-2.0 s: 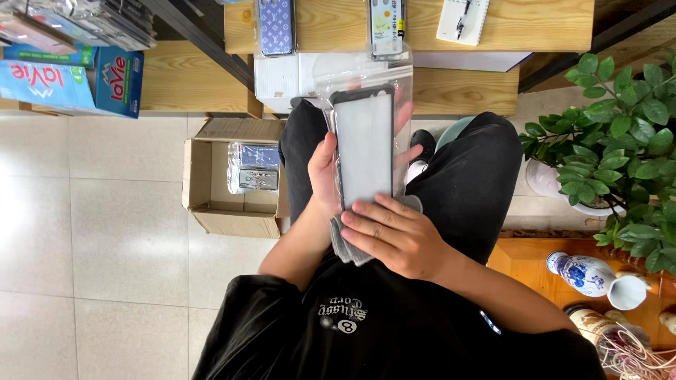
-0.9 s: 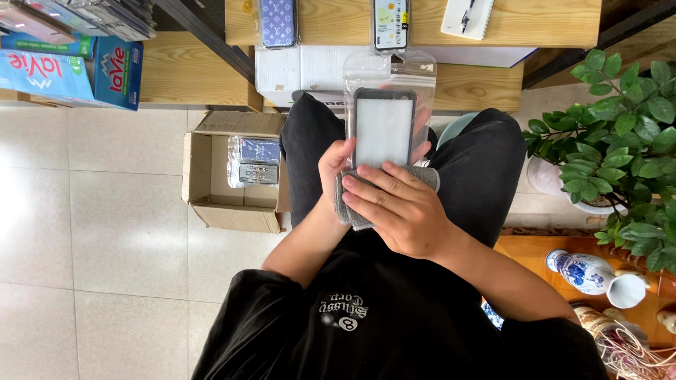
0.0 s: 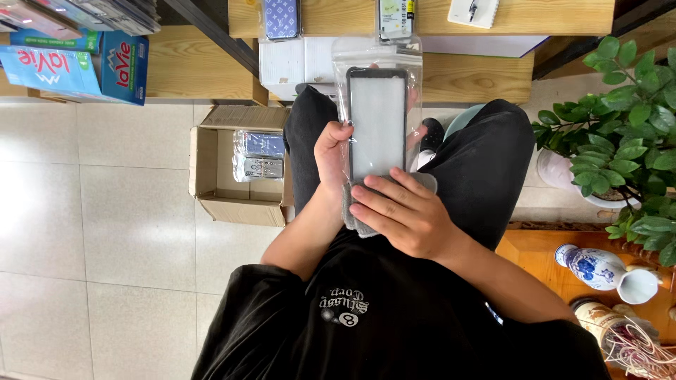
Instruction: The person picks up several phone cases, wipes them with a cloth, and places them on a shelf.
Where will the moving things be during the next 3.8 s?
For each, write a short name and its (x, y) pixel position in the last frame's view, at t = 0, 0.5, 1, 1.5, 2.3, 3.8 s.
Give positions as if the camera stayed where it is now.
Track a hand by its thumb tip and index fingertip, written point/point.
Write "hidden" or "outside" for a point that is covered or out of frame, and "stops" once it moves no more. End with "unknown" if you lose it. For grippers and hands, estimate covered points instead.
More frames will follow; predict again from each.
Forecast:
sunflower LOVE phone case in clear bag: (377, 135) (360, 130) (391, 173) (358, 141) (394, 162) (403, 179)
grey folded cloth: (384, 204) (406, 196) (424, 106) (387, 178) (374, 192) (392, 168)
left hand: (351, 130)/(397, 88) (324, 131)/(374, 67) (359, 189)/(382, 119) (337, 161)/(336, 69) (365, 189)/(362, 100) (399, 193)/(395, 125)
right hand: (371, 217)/(352, 206) (413, 197)/(397, 193) (431, 133)/(437, 99) (394, 189)/(386, 168) (380, 203)/(353, 190) (406, 178)/(393, 161)

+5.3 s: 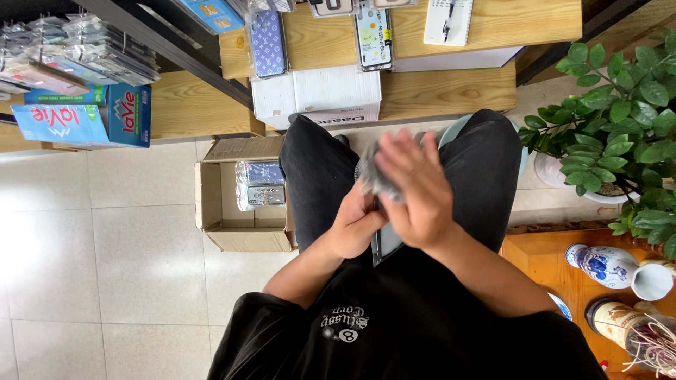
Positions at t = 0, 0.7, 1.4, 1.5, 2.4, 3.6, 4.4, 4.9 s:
sunflower LOVE phone case in clear bag: (388, 206) (381, 204) (385, 212) (383, 209) (391, 172) (387, 207) (389, 202) (389, 187)
grey folded cloth: (378, 171) (438, 150) (375, 173) (383, 163) (416, 213) (447, 199) (438, 194) (439, 188)
left hand: (385, 211)/(391, 193) (370, 194)/(376, 163) (378, 193)/(385, 172) (379, 188)/(384, 158) (412, 214)/(395, 178) (366, 172)/(370, 169) (382, 172)/(384, 167) (369, 153)/(370, 151)
right hand: (380, 190)/(374, 157) (440, 144)/(440, 115) (382, 175)/(371, 152) (393, 163)/(386, 139) (397, 207)/(401, 177) (429, 172)/(430, 175) (419, 172)/(421, 169) (414, 167)/(416, 160)

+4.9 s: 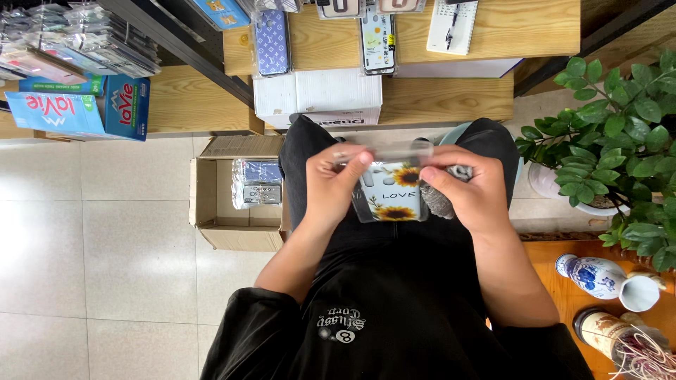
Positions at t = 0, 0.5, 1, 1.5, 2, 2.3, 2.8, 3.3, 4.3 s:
sunflower LOVE phone case in clear bag: (393, 190) (380, 187) (394, 125) (402, 151) (390, 185) (389, 190) (371, 184) (373, 191) (332, 152)
grey folded cloth: (443, 193) (432, 200) (445, 195) (467, 181) (450, 187) (445, 186) (409, 196) (455, 139) (384, 225)
left hand: (375, 156)/(376, 154) (363, 139)/(359, 133) (369, 153)/(366, 146) (381, 176)/(375, 156) (381, 166)/(378, 160) (373, 156)/(368, 152) (324, 156)/(382, 141) (328, 154)/(382, 134) (306, 147)/(318, 83)
right hand: (419, 171)/(422, 165) (405, 183)/(405, 175) (422, 167)/(423, 158) (446, 155)/(450, 130) (434, 160)/(436, 156) (431, 158)/(435, 156) (400, 168)/(383, 154) (437, 140)/(449, 104) (381, 235)/(365, 220)

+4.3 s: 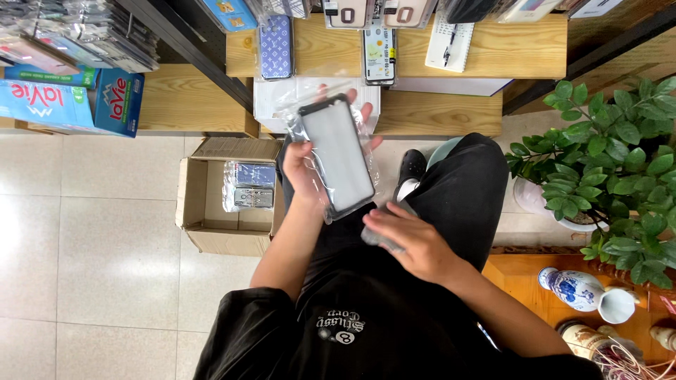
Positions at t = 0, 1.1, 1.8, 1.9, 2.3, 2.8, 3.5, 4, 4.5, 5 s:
sunflower LOVE phone case in clear bag: (338, 154) (367, 118) (377, 65) (381, 66) (381, 52) stops
grey folded cloth: (383, 229) (434, 169) (426, 160) (425, 160) (422, 155) (401, 141) (416, 150) (409, 150) (444, 164) (437, 173)
purple monogram phone case in clear bag: (276, 46) (276, 46) (276, 46) (276, 46) (276, 46) (276, 46) (276, 46) (326, 114) (404, 162) (395, 178)
left hand: (312, 149)/(326, 88) (351, 120)/(347, 113) (359, 61)/(358, 58) (362, 62)/(358, 60) (372, 92)/(369, 82) (387, 147)/(381, 145) (269, 79)/(259, 92) (326, 156)/(317, 148) (378, 193)/(378, 158) (383, 169)/(386, 163)
right hand: (380, 238)/(366, 223) (456, 146)/(439, 139) (440, 140)/(426, 136) (438, 140)/(424, 136) (432, 136)/(423, 136) (402, 133)/(403, 135) (423, 137)/(420, 135) (413, 139)/(410, 136) (417, 175)/(425, 165) (412, 184)/(416, 171)

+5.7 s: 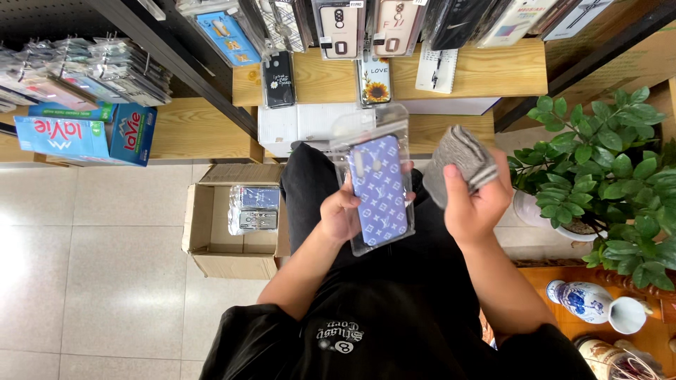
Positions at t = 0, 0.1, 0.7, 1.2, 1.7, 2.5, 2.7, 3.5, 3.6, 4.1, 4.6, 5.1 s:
grey folded cloth: (458, 166) (448, 155) (388, 175) (375, 205) (376, 231) (377, 166) (374, 171) (373, 216) (372, 220) (404, 206) (366, 162) (375, 212)
purple monogram phone case in clear bag: (379, 190) (387, 196) (383, 204) (370, 173) (361, 164) (382, 204) (381, 207) (357, 158) (359, 158) (351, 164) (369, 187) (341, 156)
left hand: (359, 202)/(379, 141) (367, 207)/(388, 153) (324, 178)/(383, 178) (328, 173)/(375, 162) (338, 166)/(368, 137) (342, 186)/(373, 154) (310, 171)/(367, 147) (336, 142)/(341, 102) (333, 141)/(338, 102) (331, 151)/(335, 108) (337, 158)/(352, 125) (294, 129)/(323, 106)
right hand: (447, 163)/(458, 157) (425, 157)/(440, 144) (369, 207)/(358, 169) (350, 240)/(342, 204) (377, 236)/(349, 231) (363, 173)/(351, 152) (360, 183)/(341, 164) (365, 225)/(340, 217) (370, 228)/(341, 222) (411, 204)/(401, 183) (383, 164)/(367, 147) (382, 210)/(367, 201)

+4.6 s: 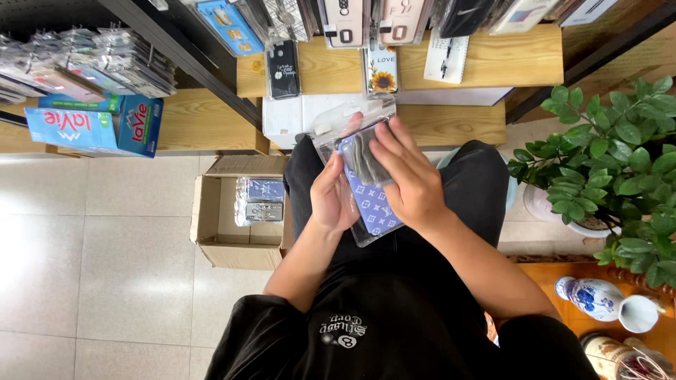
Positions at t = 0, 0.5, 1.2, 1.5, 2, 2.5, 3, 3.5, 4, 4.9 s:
grey folded cloth: (369, 156) (378, 207) (417, 192) (427, 158) (393, 191) (425, 181) (377, 193) (415, 176) (392, 185) (390, 168)
purple monogram phone case in clear bag: (372, 182) (344, 151) (349, 138) (349, 145) (336, 145) (337, 146) (345, 141) (367, 163) (383, 188) (385, 216)
left hand: (340, 151)/(356, 118) (296, 122)/(326, 98) (333, 160)/(355, 111) (366, 174)/(365, 145) (359, 166)/(352, 142) (361, 165)/(353, 139) (335, 168)/(345, 142) (357, 195)/(354, 145) (332, 176)/(372, 152) (355, 176)/(391, 160)
right hand: (386, 159)/(369, 141) (385, 205)/(370, 195) (425, 185)/(426, 172) (433, 158)/(435, 143) (407, 191)/(394, 176) (427, 183)/(426, 167) (383, 197)/(363, 183) (417, 177)/(413, 159) (382, 194)/(359, 177) (397, 172)/(382, 153)

